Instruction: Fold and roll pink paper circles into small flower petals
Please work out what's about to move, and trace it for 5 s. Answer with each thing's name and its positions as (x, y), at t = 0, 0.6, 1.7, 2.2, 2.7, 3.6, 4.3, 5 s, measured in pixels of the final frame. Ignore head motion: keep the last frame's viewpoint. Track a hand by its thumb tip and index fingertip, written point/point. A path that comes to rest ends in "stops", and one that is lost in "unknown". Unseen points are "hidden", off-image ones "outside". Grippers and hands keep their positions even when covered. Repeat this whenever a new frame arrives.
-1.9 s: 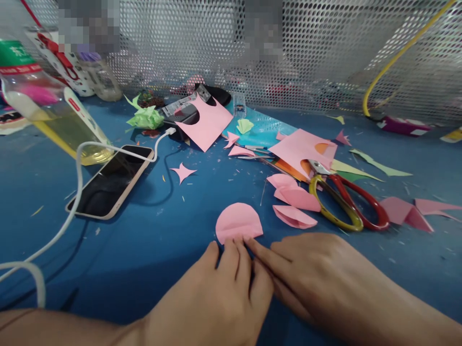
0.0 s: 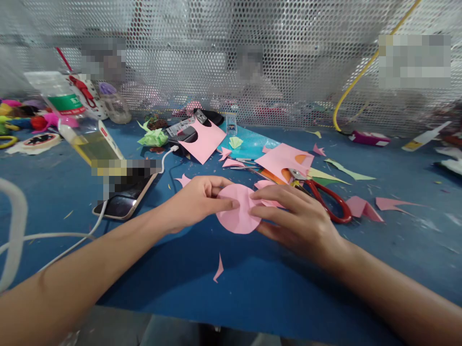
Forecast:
pink paper circle: (239, 209) (242, 211) (241, 221) (246, 207) (245, 200) (254, 208) (253, 200) (241, 206)
left hand: (243, 205)/(244, 195) (248, 208)/(252, 216) (251, 235)/(237, 240) (244, 220)/(246, 184) (246, 216)/(242, 179) (246, 208)/(248, 211) (245, 194)/(245, 197) (239, 197)/(245, 185)
right hand: (256, 216)/(252, 215) (249, 218)/(256, 218) (250, 214)/(253, 223) (247, 214)/(255, 185) (247, 210)/(247, 204) (253, 220)/(250, 208) (252, 205)/(251, 188) (256, 217)/(245, 215)

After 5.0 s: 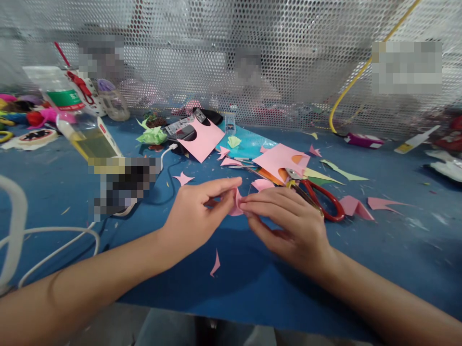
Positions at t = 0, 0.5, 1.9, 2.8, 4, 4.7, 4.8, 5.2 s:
pink paper circle: (238, 203) (239, 210) (242, 220) (247, 219) (240, 210) (244, 202) (244, 204) (244, 208)
left hand: (236, 194)/(242, 183) (248, 196)/(251, 196) (237, 211)/(245, 174) (243, 206)/(250, 204) (244, 200)/(247, 198) (253, 211)/(257, 196) (251, 215)/(258, 197) (245, 201)/(253, 197)
right hand: (252, 213)/(241, 212) (249, 215)/(239, 216) (247, 212)/(242, 209) (252, 211)/(250, 204) (247, 208)/(241, 209) (253, 206)/(248, 206) (254, 207)/(248, 205) (255, 207)/(248, 210)

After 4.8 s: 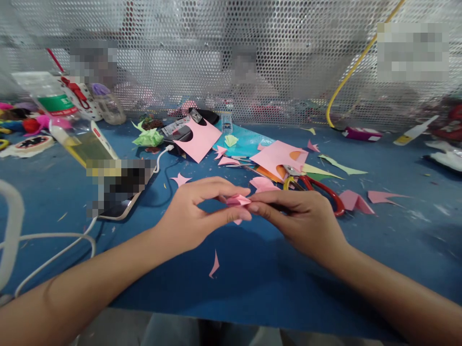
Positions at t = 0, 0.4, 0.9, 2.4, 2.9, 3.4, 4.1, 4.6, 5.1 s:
pink paper circle: (240, 204) (239, 207) (241, 212) (243, 213) (243, 209) (263, 179) (273, 192) (270, 192) (268, 193)
left hand: (246, 214)/(253, 196) (241, 200)/(248, 196) (238, 205)/(245, 204) (242, 213)/(251, 213) (235, 203)/(240, 205) (264, 189)/(261, 172) (265, 193)/(271, 191) stops
right hand: (250, 206)/(244, 205) (251, 206)/(244, 209) (252, 210)/(248, 214) (248, 211)/(236, 205) (243, 216)/(232, 203) (263, 190)/(257, 164) (282, 190)/(279, 191) (276, 190)/(276, 194) (275, 186)/(277, 190)

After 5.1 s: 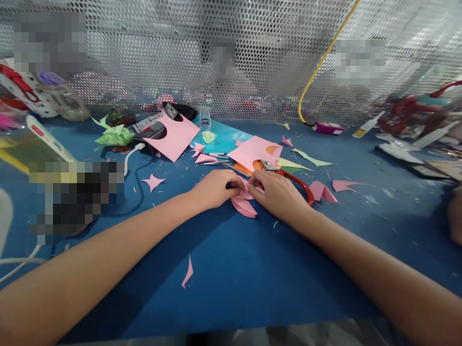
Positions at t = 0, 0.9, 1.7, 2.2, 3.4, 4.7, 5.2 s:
pink paper circle: (244, 191) (247, 191) (188, 222) (180, 240) (195, 229) (194, 235) (194, 235)
left hand: (240, 190)/(244, 192) (243, 194)/(244, 186) (197, 208)/(203, 206) (183, 237)/(187, 234) (193, 224)/(197, 214) (195, 223)/(197, 231) (188, 226)/(189, 233)
right hand: (250, 184)/(252, 187) (254, 191)/(251, 190) (228, 193)/(221, 194) (226, 191)/(227, 202) (214, 216)/(204, 223) (205, 221)/(199, 225) (215, 218)/(201, 225)

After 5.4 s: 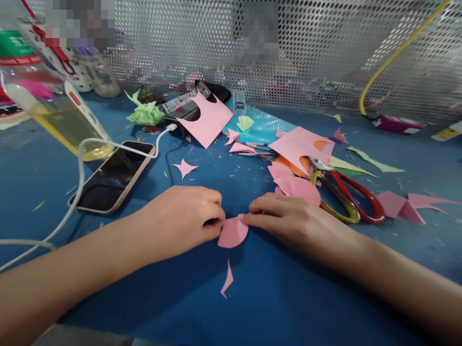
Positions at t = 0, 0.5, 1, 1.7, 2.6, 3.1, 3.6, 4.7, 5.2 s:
pink paper circle: (233, 232) (233, 231) (234, 231) (232, 231) (245, 198) (245, 199) (241, 206) (249, 213) (248, 221)
left hand: (218, 222)/(217, 230) (228, 218)/(229, 223) (226, 217)/(226, 227) (230, 217)/(226, 220) (231, 203)/(231, 202) (237, 213)/(242, 208) (240, 208)/(244, 210) (248, 224)/(254, 215) (241, 219)/(252, 211)
right hand: (263, 219)/(242, 224) (260, 214)/(239, 220) (265, 224)/(245, 226) (274, 211)/(262, 222) (247, 205)/(239, 205) (251, 206)/(244, 204) (248, 211)/(242, 209) (259, 218)/(258, 223) (258, 220)/(255, 221)

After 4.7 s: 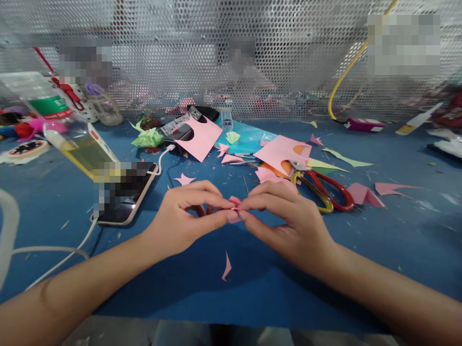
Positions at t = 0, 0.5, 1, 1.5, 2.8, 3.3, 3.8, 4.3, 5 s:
pink paper circle: (235, 209) (235, 214) (236, 213) (236, 217) (240, 224) (241, 231) (237, 224) (236, 221) (239, 214)
left hand: (234, 216)/(238, 210) (229, 214)/(236, 207) (229, 214)/(239, 212) (229, 217)/(235, 217) (236, 222)/(233, 216) (236, 227)/(230, 221) (232, 226)/(228, 230) (236, 229)/(230, 227) (228, 217)/(237, 214)
right hand: (242, 211)/(241, 214) (242, 213)/(240, 214) (243, 216)/(242, 216) (241, 221)/(238, 219) (242, 215)/(240, 217) (238, 221)/(237, 224) (238, 224)/(239, 228) (236, 222)/(238, 226) (243, 221)/(245, 194)

